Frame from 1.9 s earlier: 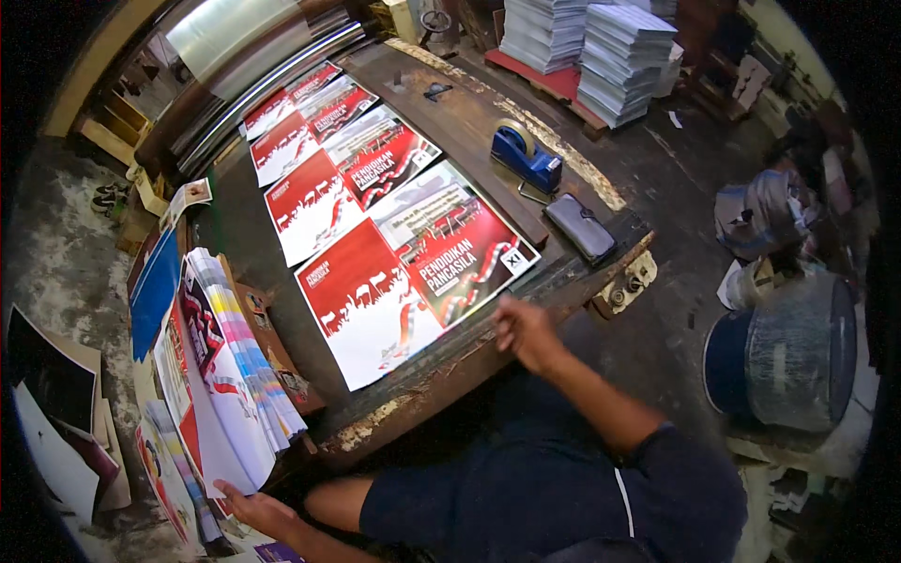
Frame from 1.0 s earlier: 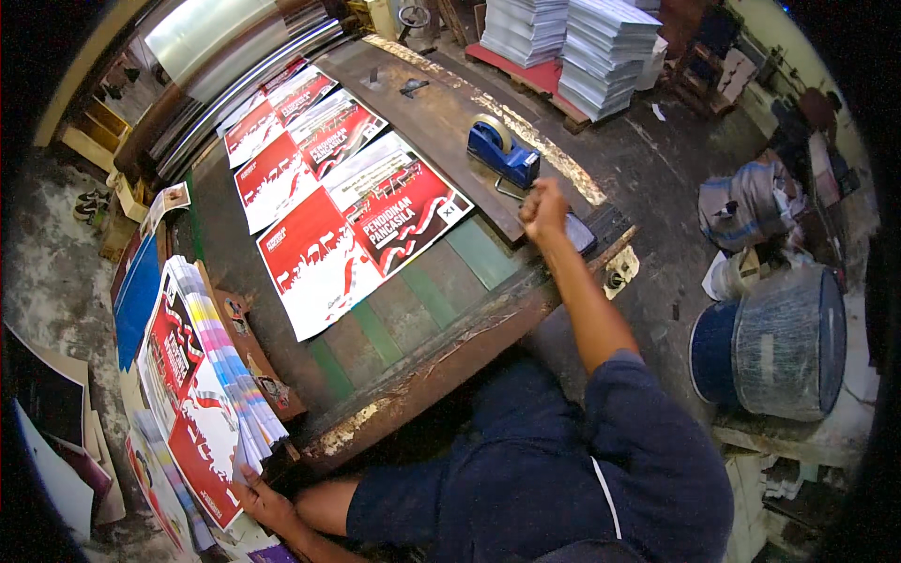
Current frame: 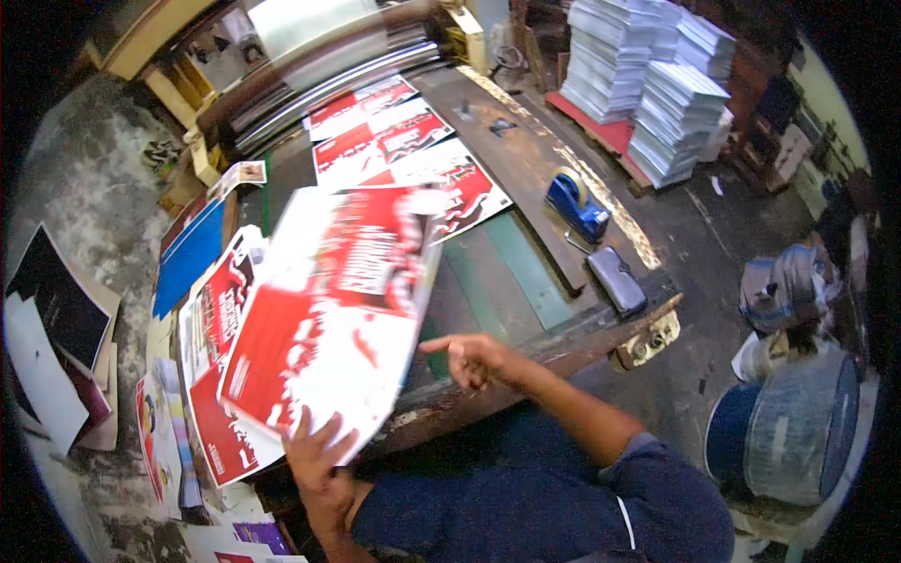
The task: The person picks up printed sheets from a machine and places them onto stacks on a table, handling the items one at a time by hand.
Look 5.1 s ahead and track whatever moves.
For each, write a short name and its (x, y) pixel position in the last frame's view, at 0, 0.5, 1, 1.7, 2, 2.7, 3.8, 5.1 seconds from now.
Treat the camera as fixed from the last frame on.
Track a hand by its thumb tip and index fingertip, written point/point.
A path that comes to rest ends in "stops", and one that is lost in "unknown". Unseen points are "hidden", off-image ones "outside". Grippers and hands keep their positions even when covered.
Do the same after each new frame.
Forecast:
red and white printed cover sheet: (338, 310) (459, 292) (446, 267) (366, 96) stops
red and white printed cover sheet: (225, 359) (225, 359) (227, 388) (456, 310) (462, 297) (386, 139) stops
red and white printed cover sheet: hidden hidden hidden (215, 315) (224, 308) (289, 305) (470, 308) (488, 196)
red and white printed cover sheet: hidden hidden hidden hidden hidden (195, 349) (195, 349) (360, 251)
left hand: (340, 457)/(352, 433) (314, 429)/(289, 406) (277, 460)/(284, 448) (296, 397)/(275, 375) (294, 390)/(281, 376) (312, 439)/(319, 432) (289, 367)/(285, 360) (381, 415)/(375, 401)
right hand: (453, 342)/(450, 365) (454, 349)/(449, 359) (459, 312)/(451, 322) (482, 372)/(477, 385) (482, 363)/(473, 375) (489, 349)/(475, 348) (494, 370)/(484, 385) (480, 317)/(455, 328)

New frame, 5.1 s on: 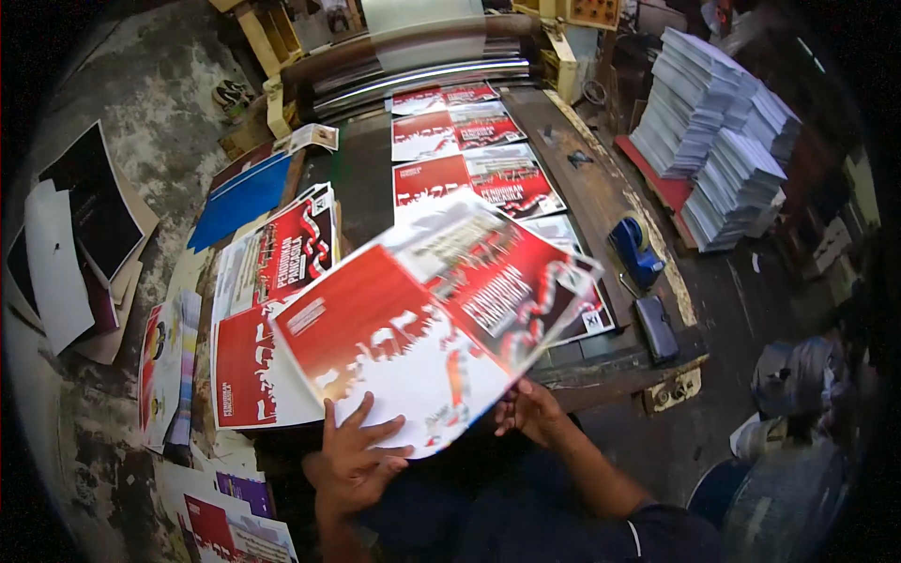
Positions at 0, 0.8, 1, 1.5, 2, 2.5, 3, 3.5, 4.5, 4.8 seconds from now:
red and white printed cover sheet: (467, 179) (467, 179) (467, 179) (458, 165) (467, 143) stops
red and white printed cover sheet: (560, 260) (477, 233) (482, 228) (479, 213) stops
red and white printed cover sheet: (429, 317) (507, 349) (510, 348) (501, 372) (511, 350) (505, 333) (504, 247) stops
red and white printed cover sheet: (260, 307) (260, 307) (260, 307) (260, 307) (260, 307) (260, 307) (263, 388) (438, 345) (488, 311) (456, 198)
left hand: (409, 466)/(405, 451) (409, 273)/(387, 277) (393, 241)/(366, 246) (369, 191)/(372, 208) (368, 152)/(347, 143) (281, 401)/(259, 364) (314, 483)/(300, 459) (389, 505)/(382, 473) (300, 447)/(298, 427) (298, 445)/(289, 429)
right hand: (524, 384)/(495, 384) (495, 441)/(481, 447) (491, 454)/(474, 464) (481, 493)/(468, 513) (490, 478)/(470, 485) (504, 389)/(501, 379) (507, 396)/(498, 381) (483, 409)/(474, 408) (501, 381)/(490, 390) (547, 376)/(552, 359)

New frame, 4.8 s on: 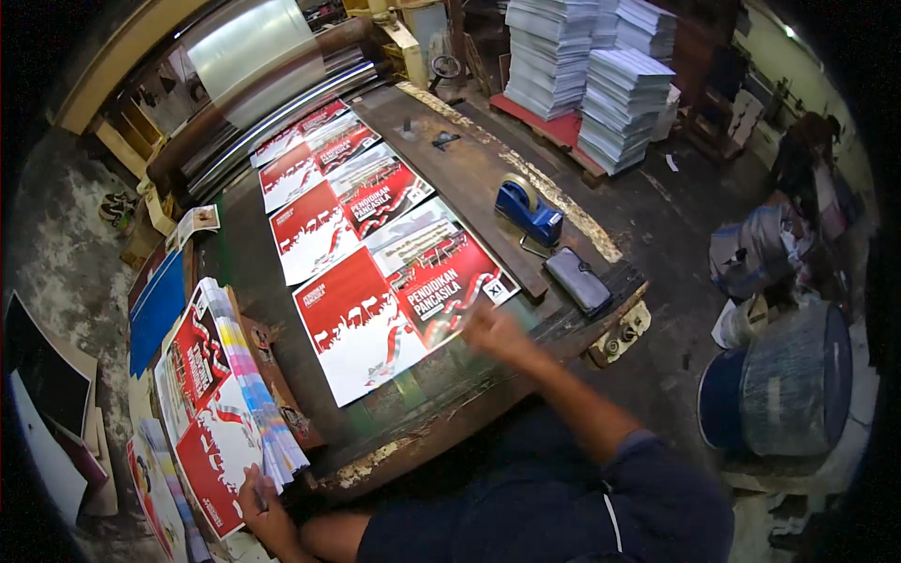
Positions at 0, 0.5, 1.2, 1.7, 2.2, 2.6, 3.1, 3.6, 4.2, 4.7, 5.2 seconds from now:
red and white printed cover sheet: (204, 408) (201, 411) (318, 341) (397, 328) (386, 280) (305, 149) stops
red and white printed cover sheet: hidden hidden (188, 426) (180, 407) (194, 380) (202, 383) (228, 412) stops
left hand: (259, 476)/(248, 465) (252, 483)/(244, 477) (325, 500)/(339, 475) (266, 486)/(248, 466) (235, 464)/(234, 460) (236, 475)/(239, 483) (265, 509)/(275, 515) (262, 515)/(274, 518) (253, 508)/(266, 512) (246, 504)/(258, 508) (232, 515)/(244, 519)
right hand: (461, 329)/(464, 312) (553, 236)/(568, 218) (422, 391)/(410, 388) (407, 386)/(401, 397) (409, 343)/(400, 358) (491, 133)/(497, 147) (466, 148)/(470, 161) (481, 163)/(487, 178) (460, 156)/(465, 168) (462, 146)/(465, 159) (437, 134)/(448, 145)

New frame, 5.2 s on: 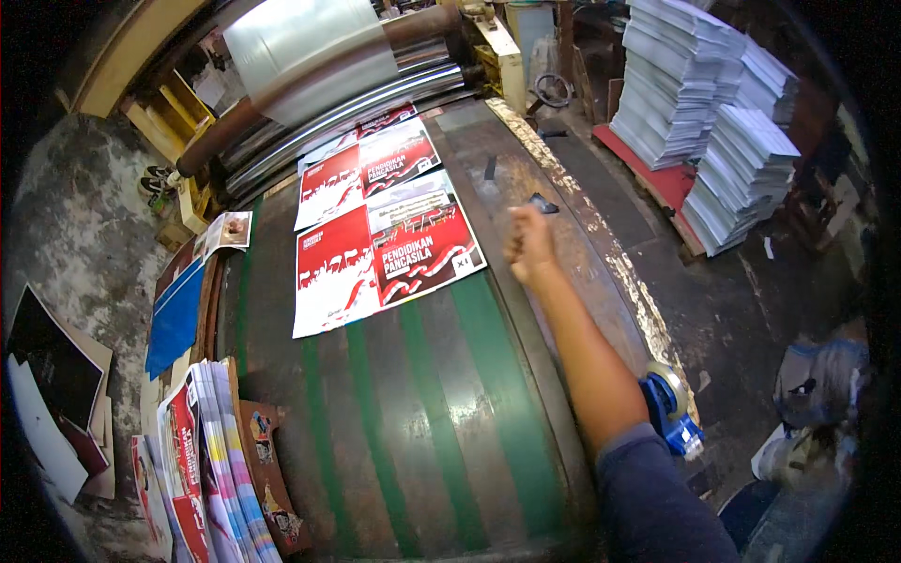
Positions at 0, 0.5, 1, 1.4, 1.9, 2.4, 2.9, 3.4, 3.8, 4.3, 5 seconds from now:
red and white printed cover sheet: (183, 479) (328, 404) (364, 342) (358, 297) hidden hidden hidden hidden hidden hidden hidden
red and white printed cover sheet: hidden (186, 479) (186, 479) (190, 487) (297, 445) (399, 370) (376, 355) (265, 300) stops
red and white printed cover sheet: hidden hidden hidden hidden (168, 509) (168, 509) (162, 520) (340, 530) (373, 497) (263, 467) (263, 467)
red and white printed cover sheet: hidden hidden hidden hidden hidden hidden hidden (171, 514) (170, 515) (194, 529) (429, 515)
left hand: outside outside/(211, 558) outside outside/(201, 558) outside/(227, 559) outside outside/(197, 562) outside outside/(227, 558) outside outside/(237, 556)
right hand: (515, 207)/(529, 228) (332, 485)/(333, 496) (382, 369)/(377, 385) (397, 315)/(385, 326) (342, 517)/(351, 523) (400, 427)/(391, 431) (397, 409)/(395, 403) (399, 535)/(397, 536) (421, 495)/(415, 497) (418, 503)/(414, 486) (455, 557)/(447, 561)

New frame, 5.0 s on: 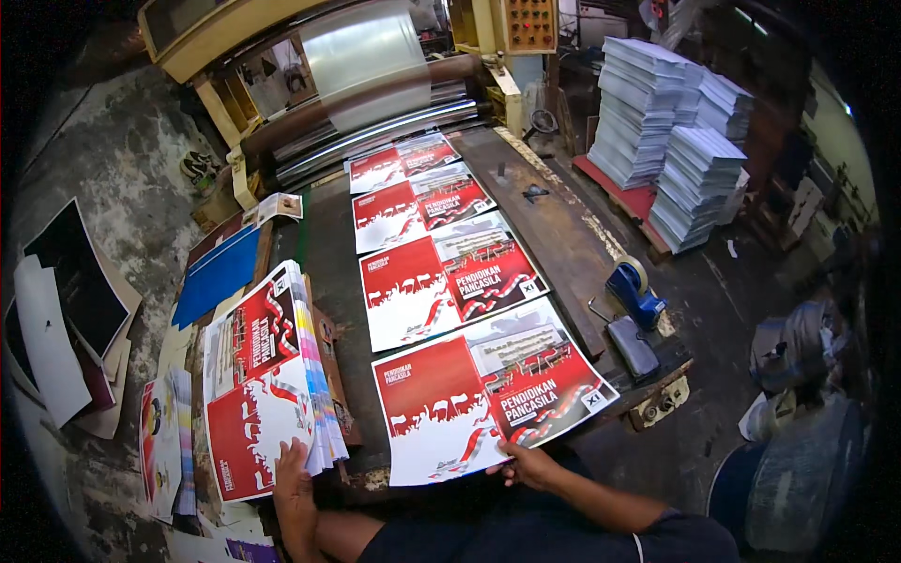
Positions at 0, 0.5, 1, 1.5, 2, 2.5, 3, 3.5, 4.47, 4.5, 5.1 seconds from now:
red and white printed cover sheet: (483, 390) (477, 357) (501, 336) (501, 336) (447, 287) (381, 171) stops
red and white printed cover sheet: (253, 383) (248, 384) (362, 372) (493, 398) (482, 391) (467, 381) (458, 366) (431, 263) stops
red and white printed cover sheet: hidden hidden (303, 368) (303, 368) (303, 368) (303, 368) (303, 368) (278, 396) (470, 380) (469, 363) (432, 307)
left hand: (308, 468)/(299, 445) (291, 461)/(291, 452) (377, 515)/(372, 501) (361, 454)/(320, 417) (383, 329)/(363, 334) (381, 334)/(355, 318) (321, 486)/(287, 447) (270, 470)/(270, 463) (385, 512)/(403, 492) (393, 509)/(412, 485) (287, 435)/(278, 414)
right hand: (501, 443)/(491, 455) (506, 407)/(495, 416) (508, 414)/(487, 420) (511, 447)/(504, 460) (491, 450)/(480, 462) (478, 441)/(469, 440) (496, 433)/(513, 418) (523, 383)/(536, 393) (485, 427)/(482, 437) (480, 423)/(478, 432) (459, 380)/(449, 390)

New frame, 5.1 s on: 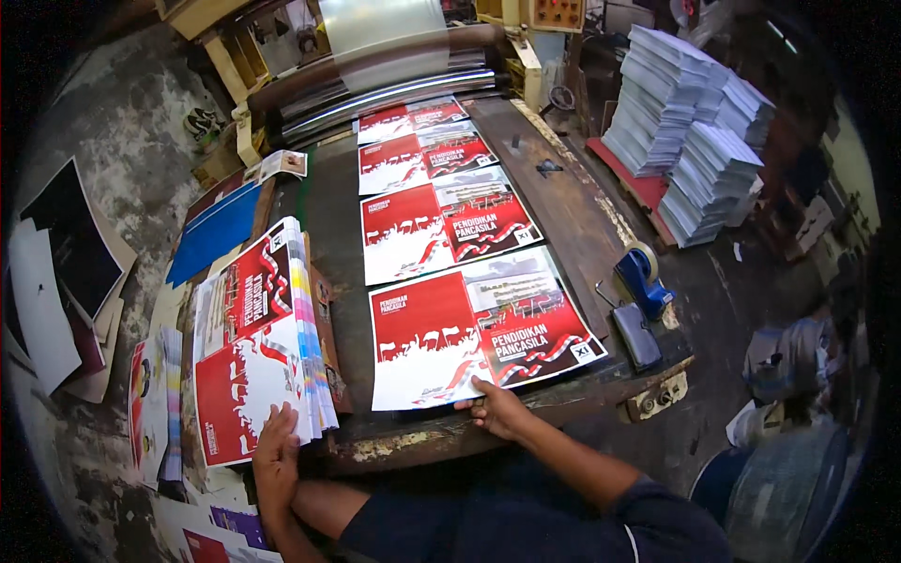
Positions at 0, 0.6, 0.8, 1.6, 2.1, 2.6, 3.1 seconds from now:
red and white printed cover sheet: (442, 222) (442, 222) (449, 212) (427, 202) stops
red and white printed cover sheet: (246, 345) (244, 367) (247, 364) (257, 380) (468, 375) (487, 366) (463, 347)
red and white printed cover sheet: hidden hidden hidden hidden (244, 404) (244, 442) (455, 491)
left hand: (303, 440)/(292, 413) (302, 456)/(294, 449) (306, 459)/(296, 448) (294, 481)/(293, 470) (338, 497)/(312, 466) (253, 500)/(275, 496) outside
right hand: (476, 379)/(465, 387) (406, 355)/(410, 324) (381, 268)/(388, 231) (473, 325)/(472, 307) (479, 432)/(472, 441) (506, 414)/(492, 420) (523, 474)/(512, 480)

